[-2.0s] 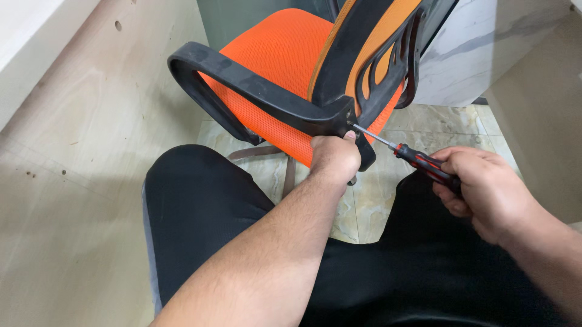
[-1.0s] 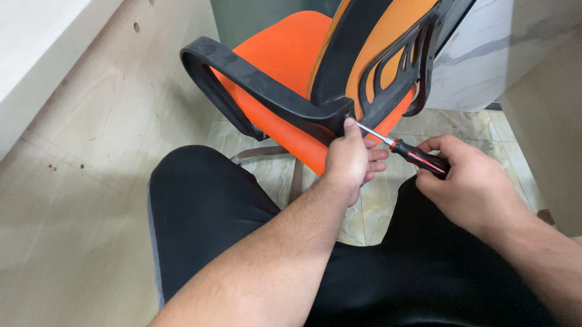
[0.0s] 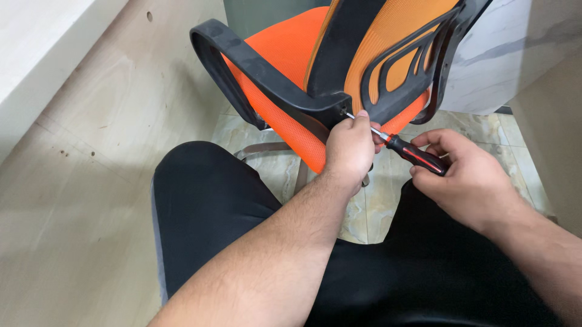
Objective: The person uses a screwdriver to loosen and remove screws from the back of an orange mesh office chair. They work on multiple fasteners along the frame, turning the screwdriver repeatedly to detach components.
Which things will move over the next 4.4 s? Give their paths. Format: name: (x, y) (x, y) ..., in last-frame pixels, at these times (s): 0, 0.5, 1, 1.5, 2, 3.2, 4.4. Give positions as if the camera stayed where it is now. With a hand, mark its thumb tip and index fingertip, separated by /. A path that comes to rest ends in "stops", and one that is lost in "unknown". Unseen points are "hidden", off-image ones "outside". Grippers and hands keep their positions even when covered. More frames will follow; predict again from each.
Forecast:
left hand: (364, 109)/(380, 128) (359, 112)/(372, 136) (374, 116)/(380, 139) (379, 121)/(381, 145) (383, 121)/(384, 144) (385, 127)/(384, 142) (387, 126)/(390, 142)
right hand: (414, 173)/(416, 153) (416, 170)/(421, 139) (424, 164)/(423, 146) (421, 169)/(423, 147) (422, 167)/(421, 153) (410, 165)/(414, 142) (421, 145)/(400, 151)

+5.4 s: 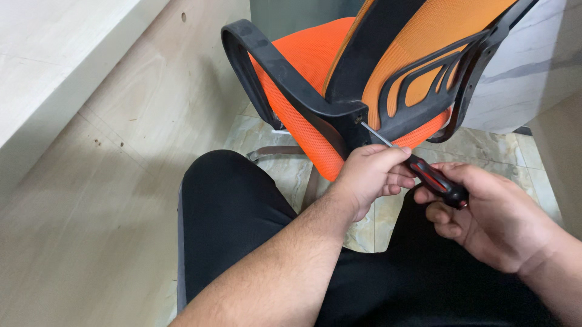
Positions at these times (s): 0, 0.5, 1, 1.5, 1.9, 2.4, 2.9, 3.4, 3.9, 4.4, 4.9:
left hand: (409, 146)/(413, 159) (407, 145)/(412, 158) (407, 143)/(411, 156) (409, 146)/(411, 159) (413, 146)/(411, 162) (411, 146)/(408, 163) (410, 146)/(409, 162) (403, 151)/(407, 163) (407, 149)/(403, 164) (407, 148)/(402, 163) (404, 145)/(398, 161)
right hand: (442, 166)/(419, 170) (443, 166)/(419, 168) (438, 164)/(419, 165) (437, 169)/(419, 174) (439, 172)/(416, 174) (442, 162)/(423, 163) (432, 172)/(419, 176) (433, 179)/(422, 175) (426, 184)/(421, 190) (426, 196)/(434, 169) (426, 189)/(431, 180)

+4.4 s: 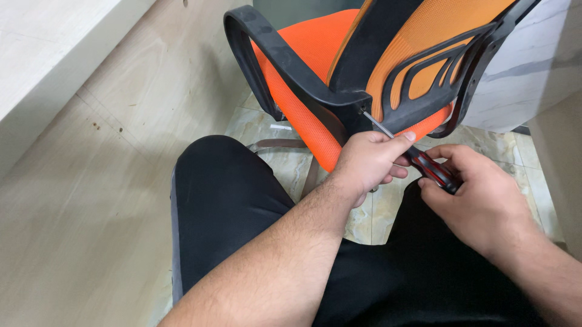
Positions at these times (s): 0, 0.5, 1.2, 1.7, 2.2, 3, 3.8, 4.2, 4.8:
red and black screwdriver: (413, 154) (412, 153) (408, 156) (407, 160) (404, 162) (411, 157) (411, 160) stops
left hand: (410, 138)/(404, 154) (407, 135)/(401, 152) (397, 129)/(397, 143) (399, 134)/(407, 147) (397, 137)/(400, 146) (409, 134)/(407, 153) (410, 142)/(411, 156) (412, 143)/(412, 158) (412, 140)/(401, 164)
right hand: (427, 186)/(436, 160) (427, 180)/(432, 171) (427, 168)/(419, 166) (430, 171)/(409, 172) (432, 169)/(414, 178) (427, 186)/(430, 166) (430, 176)/(420, 175) (437, 167)/(414, 171) (423, 183)/(426, 169)

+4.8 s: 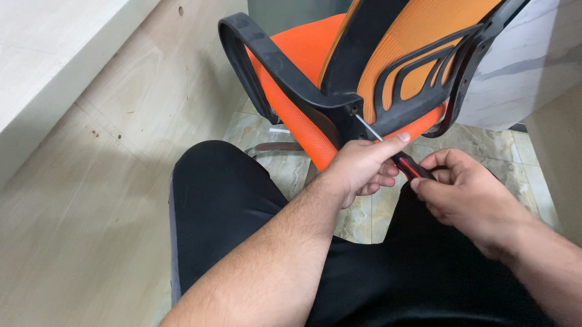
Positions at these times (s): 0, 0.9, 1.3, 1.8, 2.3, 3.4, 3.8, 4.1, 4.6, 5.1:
right hand: (414, 182)/(418, 168) (419, 186)/(424, 177) (418, 178)/(419, 180) (420, 188)/(423, 173) (416, 186)/(420, 168) (428, 171)/(410, 180) (428, 173)/(412, 180) (422, 184)/(418, 177) (415, 179)/(417, 167) (410, 182)/(412, 168)

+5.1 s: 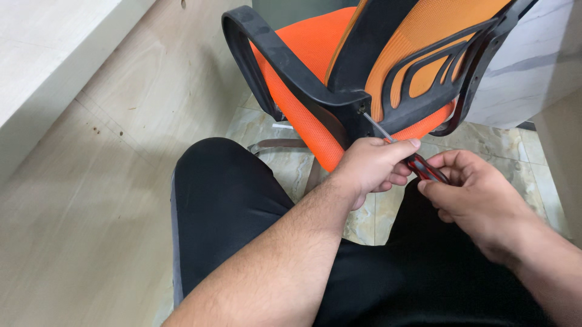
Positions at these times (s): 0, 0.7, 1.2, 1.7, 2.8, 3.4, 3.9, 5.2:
right hand: (418, 183)/(420, 167) (438, 171)/(417, 178) (437, 177)/(420, 181) (434, 170)/(419, 178) (424, 183)/(425, 171) (419, 186)/(414, 185) (421, 186)/(417, 189) (431, 179)/(430, 182)

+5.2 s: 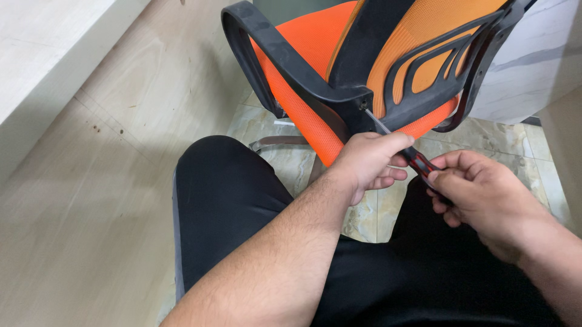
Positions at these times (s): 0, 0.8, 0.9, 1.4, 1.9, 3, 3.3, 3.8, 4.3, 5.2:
left hand: (409, 141)/(405, 151) (417, 139)/(409, 155) (415, 139)/(410, 152) (411, 139)/(410, 149) (412, 134)/(409, 146) (416, 136)/(409, 148) (421, 135)/(411, 148) (421, 139)/(417, 150) (420, 137)/(417, 152) (389, 113)/(382, 143)
right hand: (433, 175)/(433, 178) (432, 177)/(427, 182) (439, 169)/(420, 181) (441, 170)/(422, 178) (438, 159)/(424, 162) (445, 167)/(435, 155) (455, 162)/(435, 166) (449, 157)/(430, 164) (442, 161)/(426, 165) (429, 163)/(421, 159)

